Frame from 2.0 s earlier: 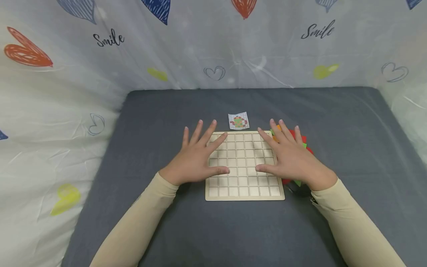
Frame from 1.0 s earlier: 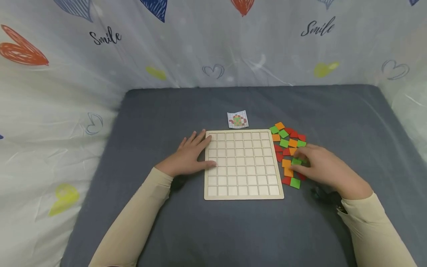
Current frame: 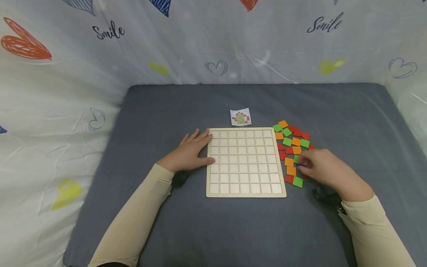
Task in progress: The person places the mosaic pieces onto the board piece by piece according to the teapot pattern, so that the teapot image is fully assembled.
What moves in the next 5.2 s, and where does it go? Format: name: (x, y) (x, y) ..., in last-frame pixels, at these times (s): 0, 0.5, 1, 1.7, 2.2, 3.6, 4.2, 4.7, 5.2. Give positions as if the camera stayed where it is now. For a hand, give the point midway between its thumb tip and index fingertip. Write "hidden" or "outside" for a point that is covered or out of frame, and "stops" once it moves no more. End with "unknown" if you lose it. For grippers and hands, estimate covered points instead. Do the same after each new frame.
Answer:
blue semicircle tile: (300, 165) (299, 164) (288, 156) (250, 134) (242, 133) stops
right hand: (297, 168) (300, 166) (288, 157) (250, 133) (239, 132) (239, 135) (252, 126) (278, 120) (281, 124)

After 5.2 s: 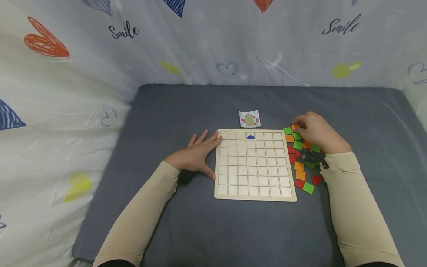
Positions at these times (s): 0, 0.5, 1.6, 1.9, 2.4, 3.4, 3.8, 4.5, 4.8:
orange square tile: (296, 128) (298, 126) (258, 141) (252, 143) stops
right hand: (291, 127) (294, 126) (257, 141) (250, 142) (251, 142) (252, 142) (263, 136) (287, 145) (289, 150)

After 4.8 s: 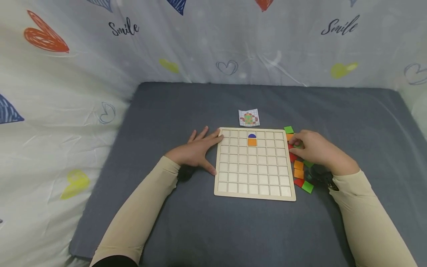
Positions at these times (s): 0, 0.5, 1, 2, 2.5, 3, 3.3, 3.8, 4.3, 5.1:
red quarter-circle tile: (291, 147) (292, 147) (287, 142) (262, 142) stops
right hand: (288, 149) (290, 149) (285, 143) (260, 141) (258, 142) (259, 142) (262, 143) (276, 145) (288, 156) (290, 159)

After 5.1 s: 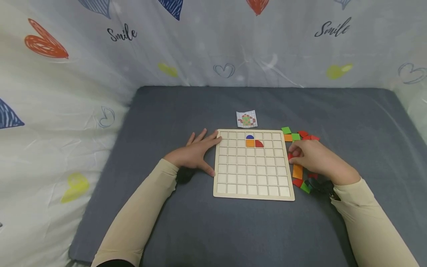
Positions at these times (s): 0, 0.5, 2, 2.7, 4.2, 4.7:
red quarter-circle tile: (291, 156) (291, 156) (253, 144) (241, 142) stops
right hand: (288, 159) (290, 160) (253, 142) (241, 141) (259, 135) (281, 129)

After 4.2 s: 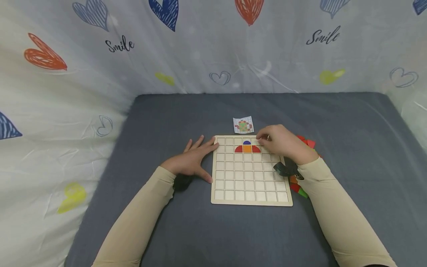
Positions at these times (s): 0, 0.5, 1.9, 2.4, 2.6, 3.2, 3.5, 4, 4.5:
green square tile: hidden (280, 134) (280, 137) (269, 145) (267, 148) (260, 153) (257, 157) stops
right hand: (256, 141) (277, 134) (278, 137) (269, 145) (267, 149) (259, 155) (256, 158) stops

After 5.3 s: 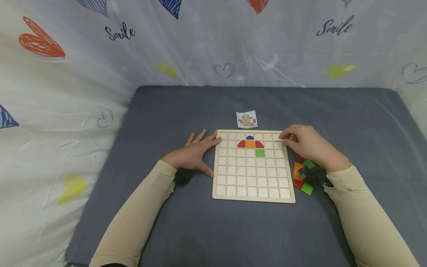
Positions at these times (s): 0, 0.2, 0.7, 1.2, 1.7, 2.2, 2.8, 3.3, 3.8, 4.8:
green square tile: (297, 138) (297, 138) (297, 139) (297, 140) (288, 137) (262, 145) (249, 151) stops
right hand: (279, 141) (286, 139) (294, 137) (296, 139) (286, 136) (260, 144) (248, 151) (248, 151) (249, 151) (254, 147)

